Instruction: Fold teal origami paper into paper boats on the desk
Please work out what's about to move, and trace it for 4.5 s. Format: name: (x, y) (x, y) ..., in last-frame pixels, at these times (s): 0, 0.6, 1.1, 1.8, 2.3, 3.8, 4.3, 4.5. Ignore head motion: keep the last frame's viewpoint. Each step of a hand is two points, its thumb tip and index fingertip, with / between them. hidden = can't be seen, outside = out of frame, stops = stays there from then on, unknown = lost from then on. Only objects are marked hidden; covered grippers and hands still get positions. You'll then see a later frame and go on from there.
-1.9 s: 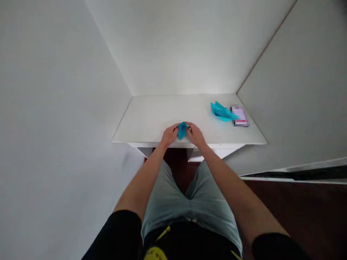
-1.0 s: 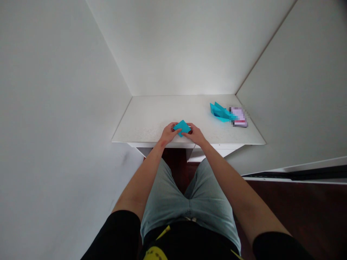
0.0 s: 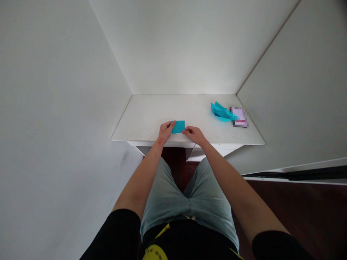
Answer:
teal origami paper: (178, 127) (184, 129) (185, 130) (187, 124) (184, 124) (183, 131) (182, 131) (179, 131)
left hand: (177, 120)/(174, 129) (180, 121)/(178, 130) (181, 123)/(181, 129) (173, 118)/(177, 119) (184, 128)/(180, 125) (183, 143)/(180, 131) (173, 138)/(172, 129) (174, 139)/(166, 125)
right hand: (182, 131)/(184, 133) (187, 123)/(188, 128) (185, 126)/(185, 126) (197, 118)/(197, 122) (195, 119)/(195, 121) (184, 127)/(190, 119) (196, 123)/(194, 123) (190, 128)/(191, 125)

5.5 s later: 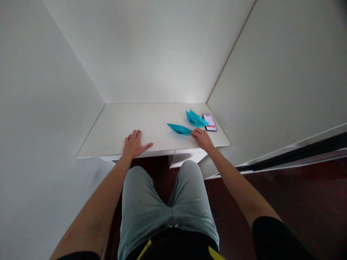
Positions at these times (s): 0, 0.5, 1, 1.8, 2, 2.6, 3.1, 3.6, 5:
teal origami paper: (180, 129) (190, 124) (190, 128) (190, 128) (189, 128) (163, 123) (159, 123) (163, 125) (163, 125)
left hand: (150, 143)/(142, 131) (149, 142)/(141, 131) (149, 142)/(141, 131) (149, 141)/(141, 131) (149, 141)/(140, 132) (139, 132)/(140, 129) (159, 116)/(157, 118) (159, 112)/(157, 116) (159, 116)/(157, 109)
right hand: (191, 135)/(188, 135) (200, 130)/(198, 129) (203, 133)/(203, 131) (196, 134)/(196, 130) (196, 134)/(197, 129) (167, 121)/(165, 118) (161, 114)/(163, 108) (159, 114)/(161, 113) (160, 115)/(163, 114)

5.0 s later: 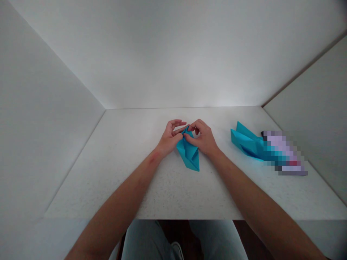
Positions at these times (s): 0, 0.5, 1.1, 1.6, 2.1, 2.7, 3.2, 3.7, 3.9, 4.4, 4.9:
teal origami paper: (189, 151) (192, 144) (188, 134) (187, 131) (187, 127) (187, 124) (183, 125) (190, 129) (189, 128) (192, 126) (196, 120)
left hand: (183, 136)/(180, 123) (196, 142)/(184, 124) (193, 139)/(179, 117) (189, 138)/(176, 114) (179, 129)/(179, 121) (181, 131)/(176, 121) (172, 120)/(169, 116) (180, 135)/(186, 120) (179, 133)/(183, 117) (182, 136)/(181, 117) (179, 130)/(181, 118)
right hand: (185, 134)/(189, 132) (188, 125)/(191, 128) (191, 124)/(193, 126) (195, 122)/(197, 124) (204, 113)/(204, 120) (185, 130)/(190, 128) (186, 127)/(188, 126) (185, 130)/(188, 131) (184, 131)/(186, 132) (187, 127)/(184, 128) (194, 121)/(193, 125)

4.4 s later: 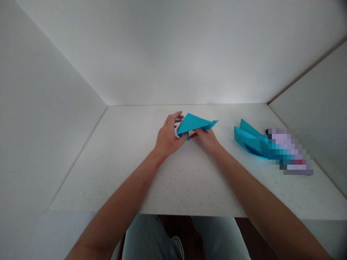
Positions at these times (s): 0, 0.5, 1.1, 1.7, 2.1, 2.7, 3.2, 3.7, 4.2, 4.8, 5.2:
teal origami paper: (194, 123) (198, 117) (187, 120) (187, 130) (185, 130) (183, 129) (185, 127) (189, 122) (186, 120) (183, 120) (179, 125)
left hand: (183, 133)/(183, 113) (181, 127)/(183, 114) (176, 120)/(178, 118) (178, 122)/(175, 115) (181, 125)/(181, 118) (168, 112)/(168, 117) (169, 112)/(163, 115) (182, 130)/(172, 113) (172, 119)/(172, 118) (166, 115)/(164, 116) (175, 129)/(172, 130)
right hand: (189, 124)/(186, 125) (197, 118)/(195, 122) (196, 117)/(196, 117) (191, 121)/(190, 123) (187, 126)/(187, 126) (190, 123)/(190, 124) (193, 119)/(191, 116) (197, 116)/(197, 112) (200, 114)/(200, 111) (192, 120)/(191, 120) (193, 119)/(195, 120)

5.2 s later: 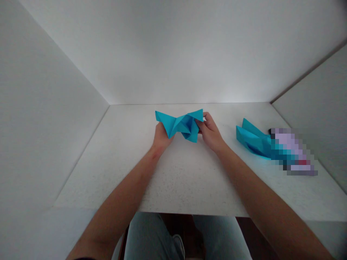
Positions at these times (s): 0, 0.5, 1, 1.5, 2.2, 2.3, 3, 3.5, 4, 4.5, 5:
teal origami paper: (180, 124) (178, 126) (181, 122) (184, 113) (194, 125) (194, 123) (190, 122) (188, 118) (186, 149) (188, 145) (189, 147)
left hand: (177, 128)/(174, 129) (178, 124)/(175, 126) (168, 114)/(168, 121) (162, 110)/(165, 118) (187, 121)/(190, 121) (186, 120)/(189, 120) (172, 115)/(171, 119) (134, 104)/(139, 115) (185, 139)/(185, 120) (187, 139)/(179, 125) (187, 135)/(178, 119)
right hand: (195, 118)/(197, 120) (186, 133)/(195, 127) (196, 123)/(201, 124) (200, 121)/(202, 118) (194, 123)/(190, 122) (196, 119)/(194, 120) (211, 109)/(213, 115) (216, 107)/(217, 111) (203, 120)/(203, 112) (190, 139)/(187, 125) (188, 145)/(186, 128)

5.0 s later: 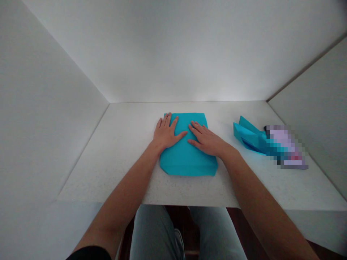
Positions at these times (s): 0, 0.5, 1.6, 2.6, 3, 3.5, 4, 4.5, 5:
teal origami paper: (188, 144) (186, 144) (186, 144) (186, 144) (186, 144) (176, 146) (122, 151) (120, 152) (120, 148)
teal paper boat: (249, 140) (249, 140) (249, 140) (249, 140) (249, 140) (249, 140) (244, 135) (245, 124) (190, 114)
left hand: (186, 132)/(177, 117) (187, 132)/(176, 116) (183, 128)/(176, 116) (182, 128)/(176, 116) (182, 128)/(175, 116) (175, 132)/(168, 118) (142, 139)/(132, 131) (147, 131)/(137, 121) (193, 118)/(183, 118)
right hand: (187, 142)/(185, 126) (192, 199)/(190, 167) (179, 157)/(181, 140) (185, 124)/(192, 115) (186, 146)/(189, 131) (230, 198)/(231, 170) (253, 142)/(251, 136) (250, 126)/(240, 126) (202, 112)/(198, 109)

